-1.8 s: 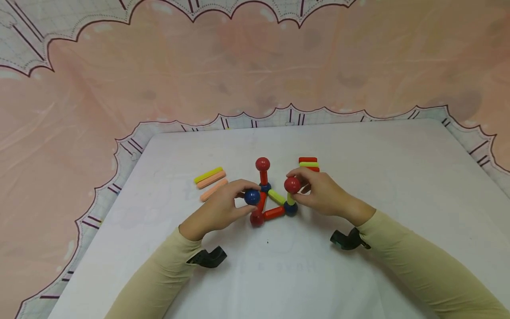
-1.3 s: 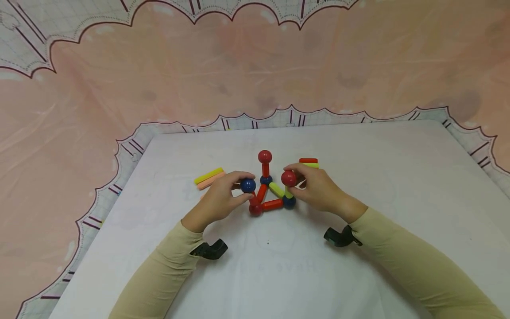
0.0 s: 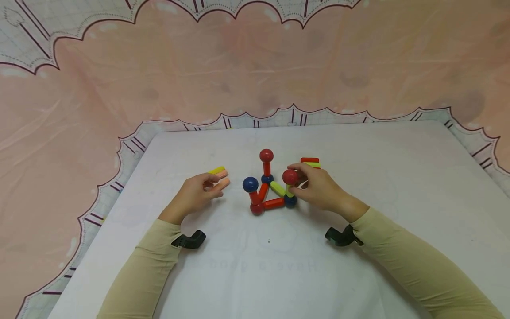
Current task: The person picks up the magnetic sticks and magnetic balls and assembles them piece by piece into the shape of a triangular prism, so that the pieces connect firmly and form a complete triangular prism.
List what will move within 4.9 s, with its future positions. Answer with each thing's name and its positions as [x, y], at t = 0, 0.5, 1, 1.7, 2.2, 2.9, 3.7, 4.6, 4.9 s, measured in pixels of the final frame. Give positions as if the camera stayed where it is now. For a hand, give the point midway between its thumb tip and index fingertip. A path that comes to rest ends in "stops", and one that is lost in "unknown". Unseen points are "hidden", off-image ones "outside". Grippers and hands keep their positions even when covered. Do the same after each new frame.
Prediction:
long peach magnetic stick: [221, 186] [220, 188] [225, 178] [253, 163] [273, 174] [274, 184] [274, 189] stops
left hand: [217, 186] [215, 188] [221, 178] [249, 163] [272, 173] [276, 183] [273, 188] stops

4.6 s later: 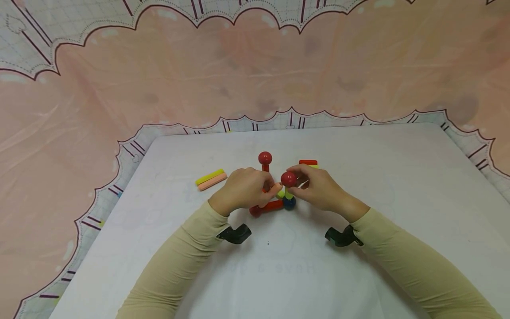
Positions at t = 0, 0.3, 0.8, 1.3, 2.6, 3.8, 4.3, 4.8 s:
magnetic ball-and-stick frame: [275, 195] [275, 195] [270, 191] [269, 191] [270, 191] [267, 190] stops
long peach magnetic stick: [273, 191] [273, 193] [271, 195] [271, 195] [268, 194] [266, 193] [259, 190] [255, 188]
left hand: [271, 191] [272, 192] [256, 183] [246, 198] [248, 199] [247, 192] [243, 186] [243, 181]
right hand: [283, 182] [282, 182] [282, 183] [281, 184] [280, 190] [277, 160] [275, 166] [273, 170]

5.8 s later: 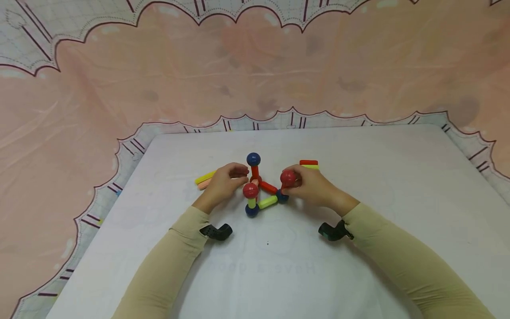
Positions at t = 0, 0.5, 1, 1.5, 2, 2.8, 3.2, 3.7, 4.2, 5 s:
long peach magnetic stick: [255, 183] [255, 183] [259, 178] [261, 172] stops
long peach magnetic stick: [205, 184] [205, 184] [205, 184] [205, 184] [205, 184] [205, 184] [213, 179] [214, 181] [219, 181] [231, 162]
left hand: [243, 175] [246, 188] [247, 183] [244, 172] [244, 171] [227, 176] [209, 180] [211, 182] [216, 180] [237, 162]

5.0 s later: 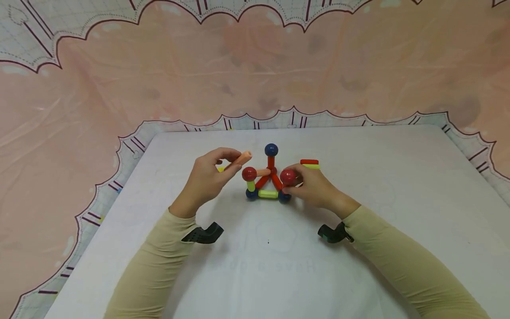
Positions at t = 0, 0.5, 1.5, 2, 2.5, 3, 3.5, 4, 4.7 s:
long peach magnetic stick: [239, 162] [266, 171] [273, 181] [274, 184] [274, 184] [272, 184] [269, 187] [264, 187] [258, 188]
left hand: [238, 161] [267, 169] [269, 181] [268, 183] [270, 183] [269, 183] [262, 177] [245, 171] [240, 167]
right hand: [278, 181] [278, 182] [278, 182] [278, 182] [278, 183] [276, 182] [276, 183] [275, 185] [278, 160]

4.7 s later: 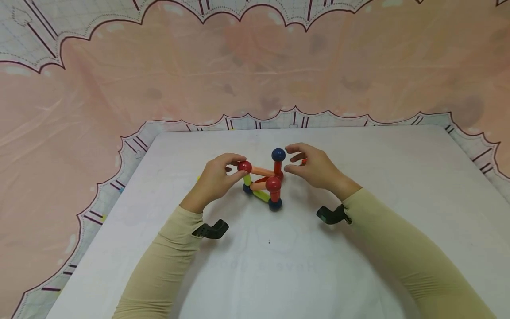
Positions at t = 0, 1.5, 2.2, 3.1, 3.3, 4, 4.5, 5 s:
long peach magnetic stick: [262, 172] [267, 175] [266, 175] [266, 174] [266, 174] [266, 174] [272, 180] hidden
long yellow magnetic stick: [199, 178] [199, 178] [199, 178] [217, 169] [218, 165] [243, 147] [271, 163] [275, 175]
left hand: [241, 167] [247, 155] [211, 166] [211, 171] [212, 168] [238, 149] [265, 162] [265, 179]
right hand: [279, 159] [275, 173] stops

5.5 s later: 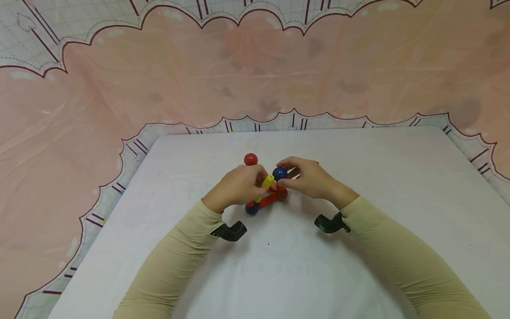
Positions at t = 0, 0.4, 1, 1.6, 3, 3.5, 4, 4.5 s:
left hand: [260, 186] [262, 189] [264, 188] [262, 184] [243, 185] [244, 190] stops
right hand: [272, 175] [272, 175] [272, 174] [273, 175] [278, 184] [303, 173] [306, 175] [305, 182]

